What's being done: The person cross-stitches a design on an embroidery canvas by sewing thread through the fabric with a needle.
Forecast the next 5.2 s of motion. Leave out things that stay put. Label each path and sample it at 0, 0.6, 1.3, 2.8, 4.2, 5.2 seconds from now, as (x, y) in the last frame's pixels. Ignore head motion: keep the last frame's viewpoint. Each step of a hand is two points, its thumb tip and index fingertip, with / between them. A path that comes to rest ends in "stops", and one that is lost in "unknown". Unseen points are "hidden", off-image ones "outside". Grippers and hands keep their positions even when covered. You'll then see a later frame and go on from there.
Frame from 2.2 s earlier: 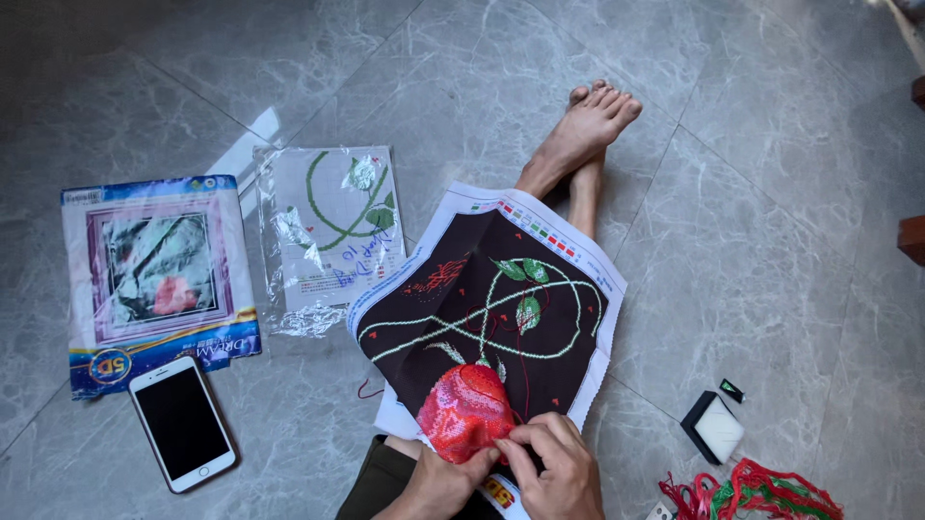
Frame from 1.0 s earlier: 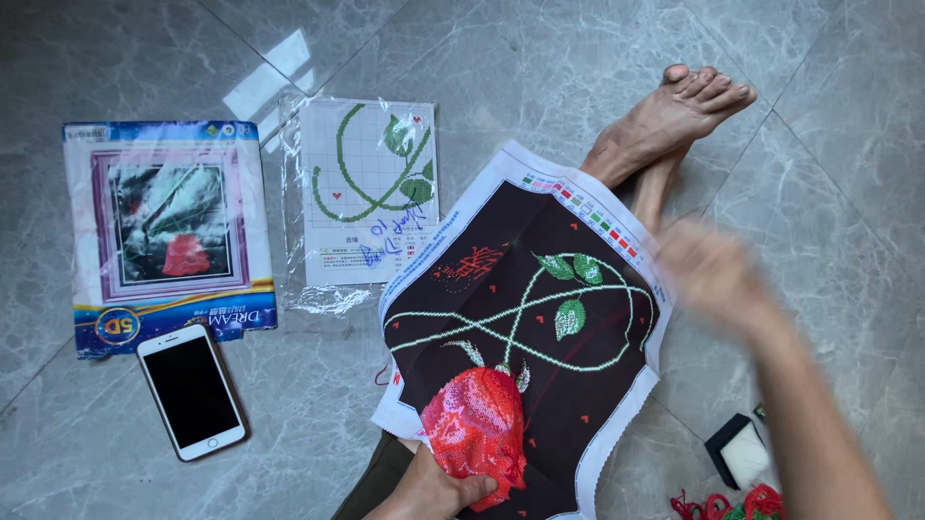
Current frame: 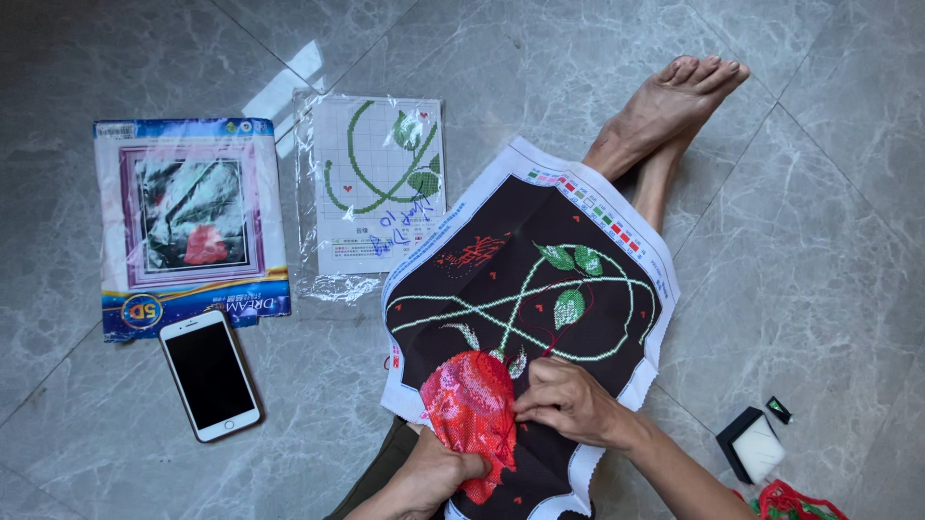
needle with red thread: (515, 410) (646, 200) (742, 201) (560, 470) (523, 471) (518, 463)
left hand: (492, 466)/(490, 426) (498, 464)/(482, 425) (505, 467)/(491, 431) stops
right hand: (516, 415)/(511, 410) (651, 187)/(656, 190) (758, 196)/(774, 161) (572, 478)/(559, 472) (532, 483)/(523, 470) (536, 477)/(519, 463)

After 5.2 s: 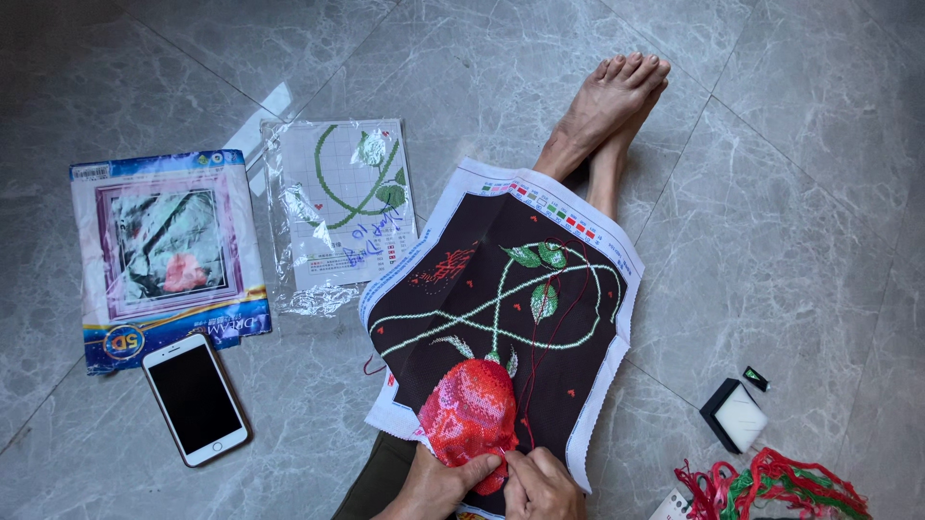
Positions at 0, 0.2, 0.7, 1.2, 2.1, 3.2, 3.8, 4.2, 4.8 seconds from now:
black cross-stitch canvas with red rose: (499, 335) (499, 334) (500, 332) (498, 330) (498, 327) (497, 325) (500, 322) (501, 317) (512, 315)
needle with red thread: (504, 452) (503, 451) (513, 452) (516, 453) (513, 449) (504, 425) (507, 371) (526, 165) (494, 287)
left hand: (498, 456)/(487, 427) (496, 450)/(488, 427) (496, 445)/(485, 411) (499, 445)/(486, 410) (501, 444)/(489, 411) (506, 432)/(498, 424) (513, 441)/(505, 412) (484, 437)/(485, 396) (461, 425)/(476, 408)
right hand: (523, 464)/(505, 452) (516, 461)/(507, 453) (517, 462)/(513, 454) (521, 461)/(517, 453) (514, 454)/(516, 448) (508, 429)/(507, 422) (508, 378)/(508, 390) (595, 121)/(580, 130) (714, 271)/(704, 254)

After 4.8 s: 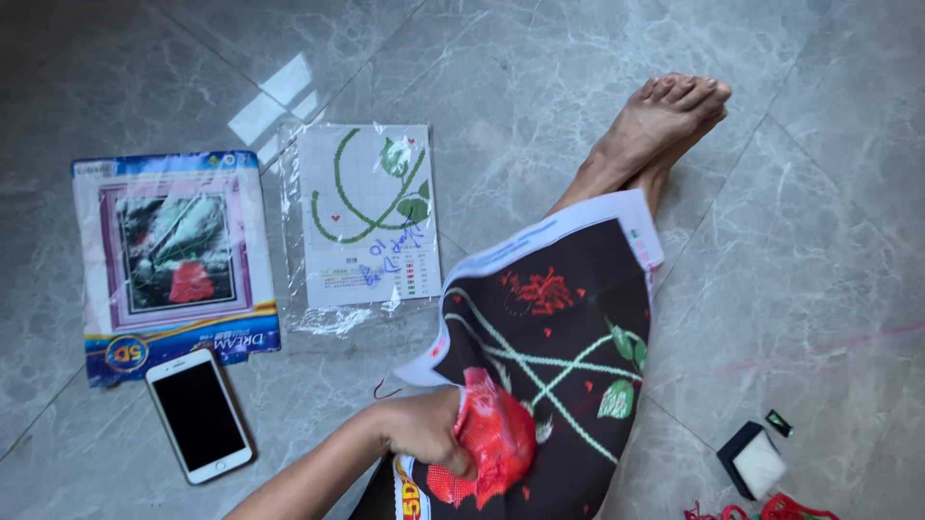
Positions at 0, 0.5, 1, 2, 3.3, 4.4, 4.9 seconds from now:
black cross-stitch canvas with red rose: (538, 361) (527, 387) (529, 390) (520, 375) (523, 376) (530, 388) (547, 387)
needle with red thread: (522, 331) (486, 427) (496, 431) (512, 389) (635, 245) (494, 448) (539, 464)
left hand: (475, 481)/(492, 461) outside/(463, 472) (453, 493)/(452, 465) (455, 473)/(440, 418) (462, 485)/(454, 439) (484, 498)/(472, 468) (511, 499)/(518, 470)
right hand: (768, 335)/(758, 315) (500, 442)/(480, 429) (498, 434)/(497, 431) (519, 386)/(521, 385) (640, 247)/(649, 247) (498, 451)/(499, 450) (542, 465)/(542, 461)

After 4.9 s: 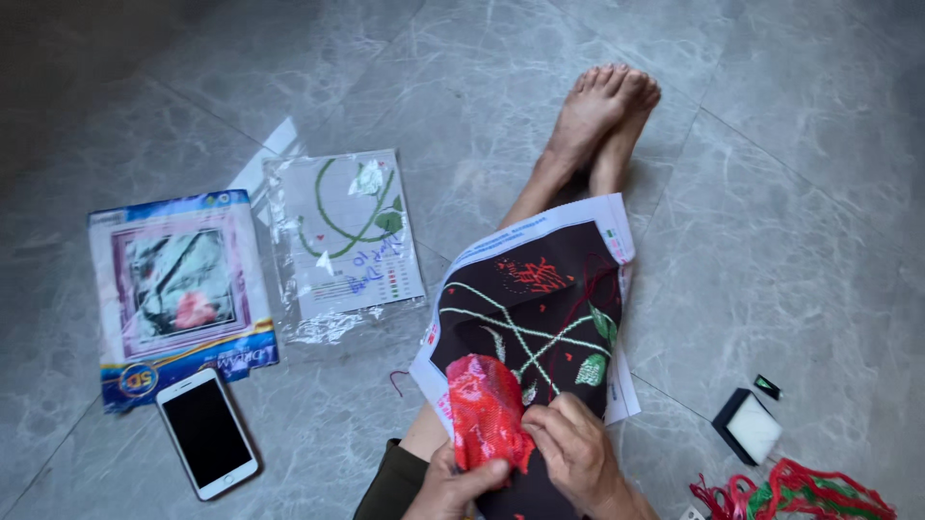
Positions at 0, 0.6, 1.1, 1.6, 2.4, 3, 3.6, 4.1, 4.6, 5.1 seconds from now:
needle with red thread: (523, 422) (577, 445) (570, 496) (578, 502) (544, 505) (543, 499) stops
left hand: (503, 461)/(508, 438) (504, 470)/(496, 458) (486, 484)/(488, 442) (522, 472)/(507, 435) (529, 493)/(511, 449) (524, 491)/(510, 453) (522, 493)/(509, 459) (526, 492)/(511, 457) (524, 493)/(509, 460) (527, 488)/(515, 454)
right hand: (525, 422)/(526, 419) (533, 486)/(551, 450) (554, 506)/(568, 511) (568, 511)/(579, 515) (550, 511)/(548, 502) (557, 512)/(545, 497) (551, 507)/(544, 493) (552, 507)/(544, 493) (539, 506)/(540, 487) (550, 506)/(540, 496)

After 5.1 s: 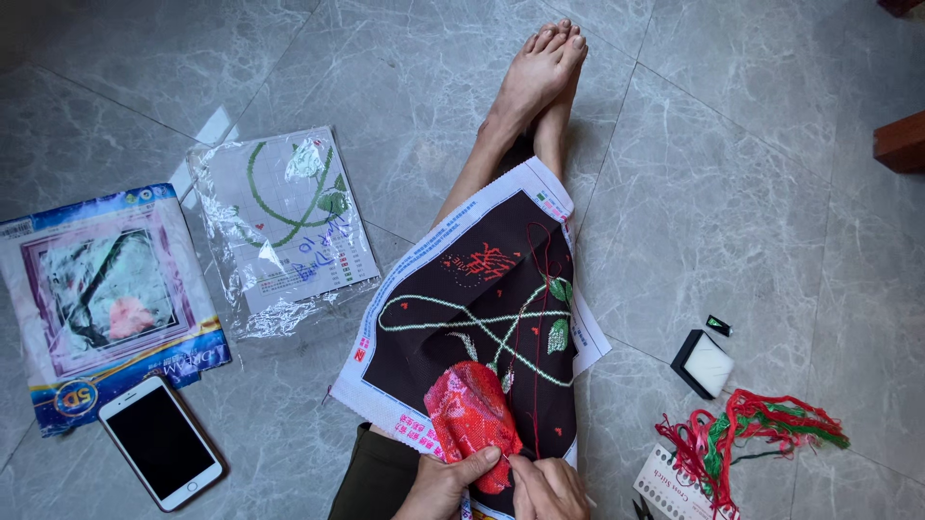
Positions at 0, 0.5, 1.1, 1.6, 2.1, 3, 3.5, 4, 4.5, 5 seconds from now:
black cross-stitch canvas with red rose: (480, 338) (478, 338) (479, 337) (478, 337) (478, 338) (472, 337) (466, 335) stops
needle with red thread: (509, 456) (511, 456) (510, 455) (508, 457) (506, 459) (508, 456) (466, 423) (456, 408) (447, 395) (424, 388)
left hand: (498, 449)/(485, 420) (495, 449)/(490, 426) (495, 450)/(494, 426) (495, 451)/(497, 429) (496, 453)/(498, 439) (497, 450)/(485, 419) (476, 431)/(466, 402) (447, 421)/(433, 392) (443, 428)/(438, 392) (441, 434)/(434, 394)
right hand: (521, 463)/(510, 455) (520, 464)/(511, 454) (520, 464)/(511, 453) (516, 464)/(509, 457) (508, 466)/(508, 456) (513, 460)/(521, 459) (477, 418)/(477, 422) unknown

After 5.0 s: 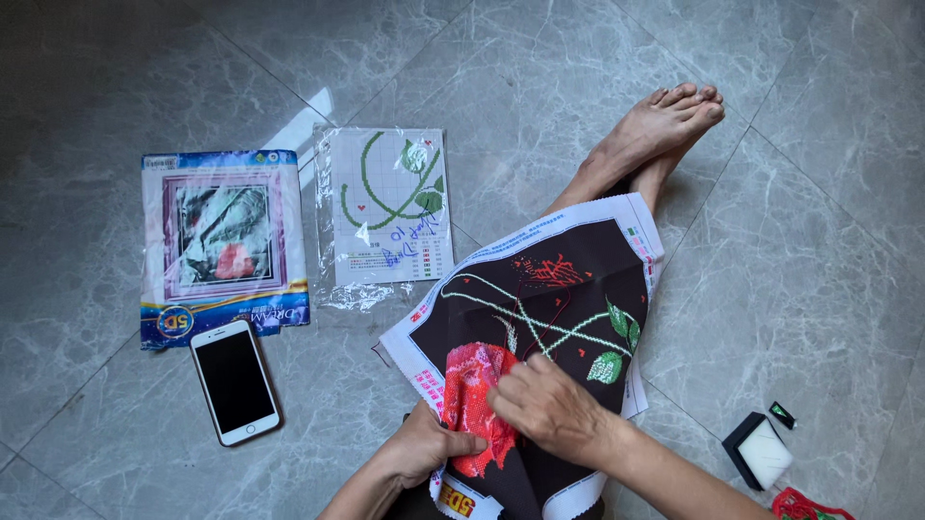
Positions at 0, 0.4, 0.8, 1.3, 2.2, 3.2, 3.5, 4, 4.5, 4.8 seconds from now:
needle with red thread: (490, 397) (579, 157) (520, 355) (505, 394) (497, 411) (510, 404) (497, 404) (518, 466) (507, 457) (507, 456)
left hand: (489, 446)/(487, 404) (484, 445)/(480, 404) (487, 446)/(485, 405) (495, 459)/(491, 421) (495, 462)/(491, 414) (517, 460)/(504, 412) (517, 464)/(496, 434) (502, 469)/(497, 445) (495, 459)/(491, 424) (496, 458)/(492, 425)
right hand: (502, 391)/(495, 395) (635, 127)/(655, 114) (547, 359)/(520, 351) (508, 395)/(509, 399) (497, 409)/(498, 414) (514, 404)/(511, 404) (502, 402)/(498, 404) (538, 475)/(524, 467) (535, 457)/(508, 454) (535, 456)/(506, 453)

